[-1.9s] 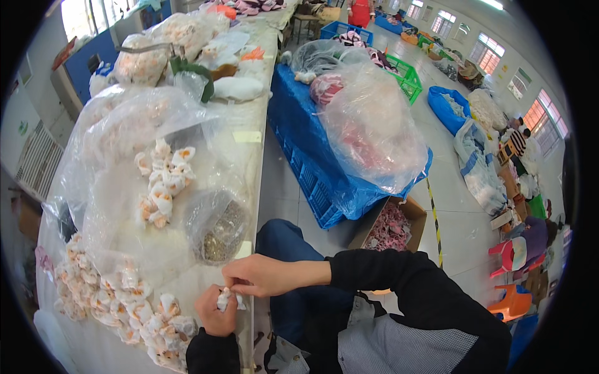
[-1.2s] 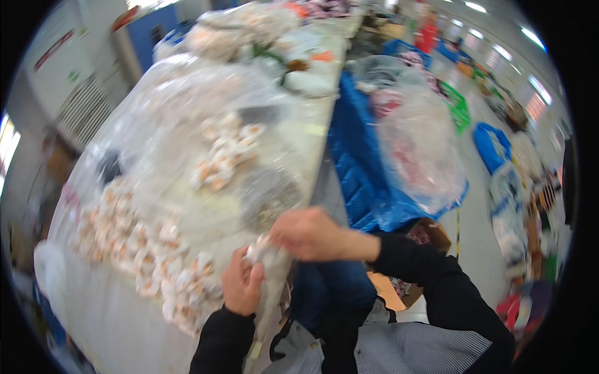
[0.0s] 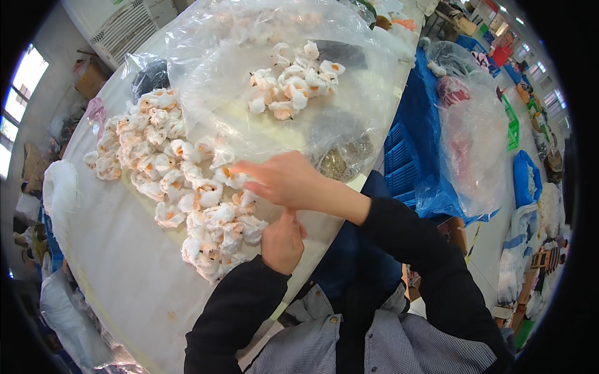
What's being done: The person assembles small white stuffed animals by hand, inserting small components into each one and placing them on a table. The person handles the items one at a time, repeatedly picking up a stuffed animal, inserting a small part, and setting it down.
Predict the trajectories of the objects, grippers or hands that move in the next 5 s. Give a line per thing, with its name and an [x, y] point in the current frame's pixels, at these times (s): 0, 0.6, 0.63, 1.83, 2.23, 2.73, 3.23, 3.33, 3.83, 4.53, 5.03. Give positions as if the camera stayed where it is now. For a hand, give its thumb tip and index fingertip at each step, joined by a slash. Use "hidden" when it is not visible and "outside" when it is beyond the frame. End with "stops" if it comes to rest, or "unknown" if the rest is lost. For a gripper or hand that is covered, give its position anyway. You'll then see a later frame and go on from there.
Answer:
small white stuffed animal: [229, 174] [316, 194] [316, 196] [321, 196] [327, 196] [325, 206] [331, 203] [333, 206] [333, 204] [330, 205] [328, 199]
left hand: [294, 221]/[302, 203] [302, 207]/[295, 184] [304, 203]/[297, 183] [319, 201]/[309, 183] [321, 208]/[317, 181] [325, 213]/[320, 185] [333, 210]/[327, 191] [330, 209]/[327, 197] [333, 216]/[332, 209] [329, 215]/[330, 212] [326, 212]/[324, 210]
right hand: [251, 183]/[250, 171] [324, 182]/[322, 195] [327, 184]/[324, 196] [336, 202]/[342, 197] [333, 209]/[338, 205] [339, 208]/[340, 208] [337, 194]/[337, 193] [339, 193]/[340, 193] [338, 189]/[340, 190] [334, 189]/[338, 191] [337, 208]/[343, 198]

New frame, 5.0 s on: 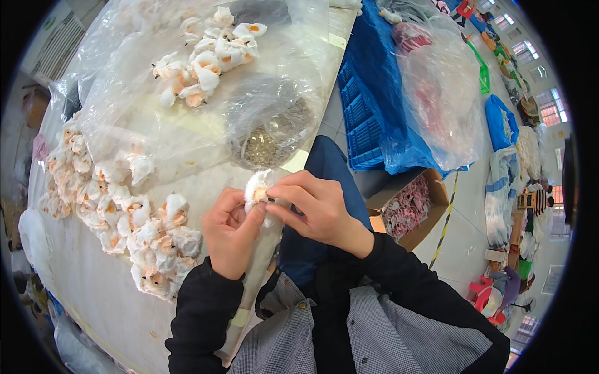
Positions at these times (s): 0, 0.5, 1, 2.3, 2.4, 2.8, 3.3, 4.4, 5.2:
small white stuffed animal: [259, 192] [263, 219] [259, 219] [248, 208] [248, 207] [246, 207] [247, 208] [250, 210] [255, 215]
tiny metal washer: hidden hidden hidden hidden hidden [257, 158] [256, 170] [251, 191] hidden
left hand: [261, 205]/[260, 203] [270, 212]/[270, 199] [264, 209]/[264, 203] [245, 198]/[244, 192] [245, 196]/[244, 190] [243, 198]/[242, 191] [245, 199]/[245, 192] [249, 201]/[249, 193] [252, 206]/[255, 195]
right hand: [272, 201]/[275, 189] [270, 203]/[272, 197] [268, 203]/[272, 199] [258, 156]/[260, 148] [258, 155]/[260, 148] [263, 158]/[265, 153] [260, 172]/[262, 168] [256, 193]/[259, 189] [261, 201]/[262, 195]

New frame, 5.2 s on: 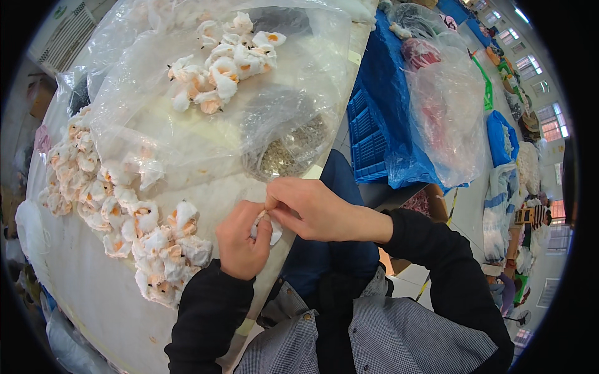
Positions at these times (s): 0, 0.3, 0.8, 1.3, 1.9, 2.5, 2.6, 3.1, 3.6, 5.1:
small white stuffed animal: [267, 226] [266, 226] [271, 228] [275, 227] [274, 212] [275, 223] [274, 222] [272, 233] [262, 231] [262, 223]
left hand: [264, 218]/[267, 207] [265, 217]/[267, 208] [277, 220]/[275, 209] [278, 222]/[255, 188] [270, 223]/[250, 184] [267, 218]/[270, 202] [271, 222]/[272, 202] [277, 226]/[275, 214] [267, 226]/[263, 221] [256, 216]/[257, 220]
right hand: [274, 213]/[275, 208] [274, 214]/[273, 206] [291, 220]/[291, 209] [289, 212]/[294, 205] [287, 194]/[295, 191] [283, 215]/[289, 205] [280, 218]/[285, 208] [280, 217]/[284, 216] [268, 213]/[274, 210] [275, 162]/[277, 150]

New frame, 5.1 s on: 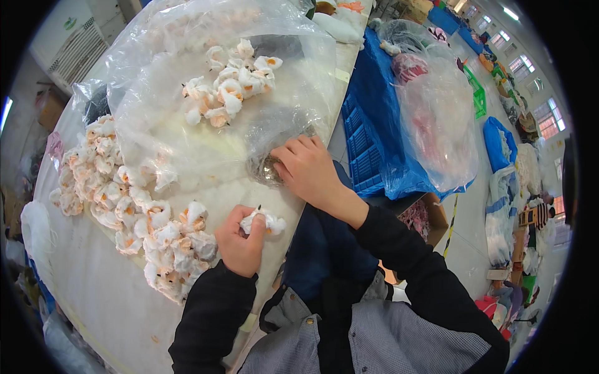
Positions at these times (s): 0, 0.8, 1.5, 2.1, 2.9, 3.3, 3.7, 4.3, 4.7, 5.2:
tiny metal washer: hidden hidden hidden hidden hidden hidden [267, 163] [275, 205] [274, 207] [274, 212]
left hand: [259, 216]/[260, 220] [259, 216]/[261, 217] [261, 216]/[261, 213] [264, 218]/[263, 215] [263, 219]/[263, 214] [261, 217]/[261, 213] [262, 216]/[263, 213] [269, 218]/[267, 213] [270, 221]/[268, 214] [273, 224]/[270, 218]
right hand: [276, 170]/[277, 159] [269, 172]/[272, 167] [275, 167]/[282, 162] [266, 175]/[266, 165] [264, 175]/[264, 162] [267, 170]/[265, 166] [275, 165]/[272, 160] [279, 210]/[271, 199] [279, 215]/[272, 204] [281, 218]/[279, 211]

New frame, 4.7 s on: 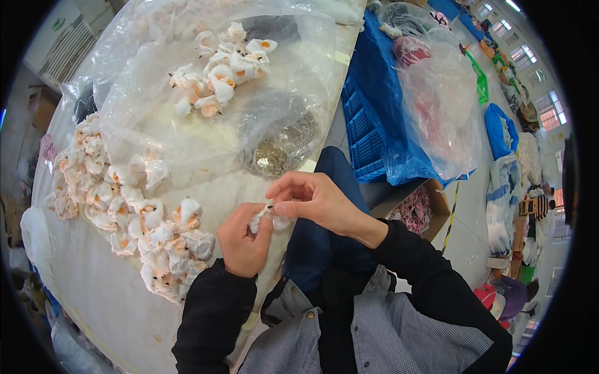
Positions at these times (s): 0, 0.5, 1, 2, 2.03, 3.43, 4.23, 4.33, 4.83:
small white stuffed animal: [270, 220] [271, 224] [272, 225] [271, 226] [270, 223] [249, 87] stops
small white stuffed animal: [124, 243] [124, 243] [124, 243] [124, 243] [124, 243] [126, 245] [278, 216] [278, 221] [276, 227]
left hand: [267, 216]/[265, 208] [271, 218]/[268, 213] [272, 220]/[268, 214] [270, 219]/[267, 215] [270, 218]/[267, 216] [114, 242]/[106, 243] [273, 215]/[278, 199] [274, 220]/[282, 206] [270, 218]/[260, 198]
right hand: [277, 210]/[269, 198] [279, 214]/[277, 205] [281, 214]/[279, 203] [278, 217]/[278, 212] [278, 217]/[278, 211] [276, 145]/[275, 140] [313, 207]/[311, 195] [307, 201]/[303, 190] [290, 213]/[293, 211]

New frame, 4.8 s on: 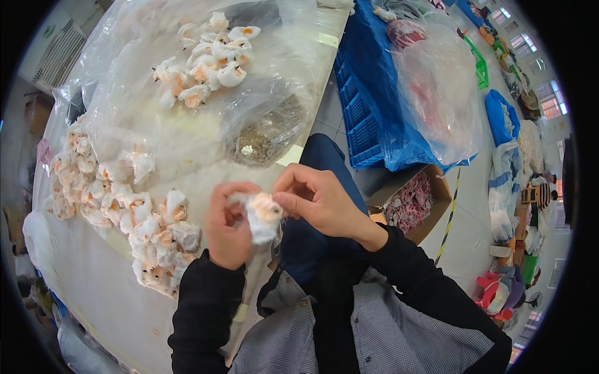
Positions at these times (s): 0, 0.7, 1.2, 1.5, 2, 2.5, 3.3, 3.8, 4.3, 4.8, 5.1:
small white stuffed animal: [263, 216] [256, 221] [256, 216] [248, 212] [240, 208] [240, 208] [239, 206] [244, 209] [251, 213] [259, 215] [254, 190]
tiny metal washer: hidden hidden hidden hidden hidden hidden [252, 146] [245, 187] hidden hidden hidden
left hand: [255, 207]/[245, 186] [264, 213]/[263, 208] [260, 208]/[260, 204] [248, 203]/[249, 203] [238, 198]/[241, 201] [237, 197]/[241, 202] [236, 196]/[242, 199] [243, 201]/[248, 199] [251, 205]/[254, 201] [263, 209]/[260, 196] [256, 206]/[235, 170]
right hand: [274, 200]/[278, 199] [262, 205]/[266, 199] [260, 199]/[265, 194] [267, 173]/[268, 167] [260, 154]/[261, 148] [257, 152]/[258, 146] [256, 150]/[256, 146] [249, 193]/[249, 187] [259, 200]/[259, 194] [270, 199]/[273, 191] [275, 183]/[278, 178]

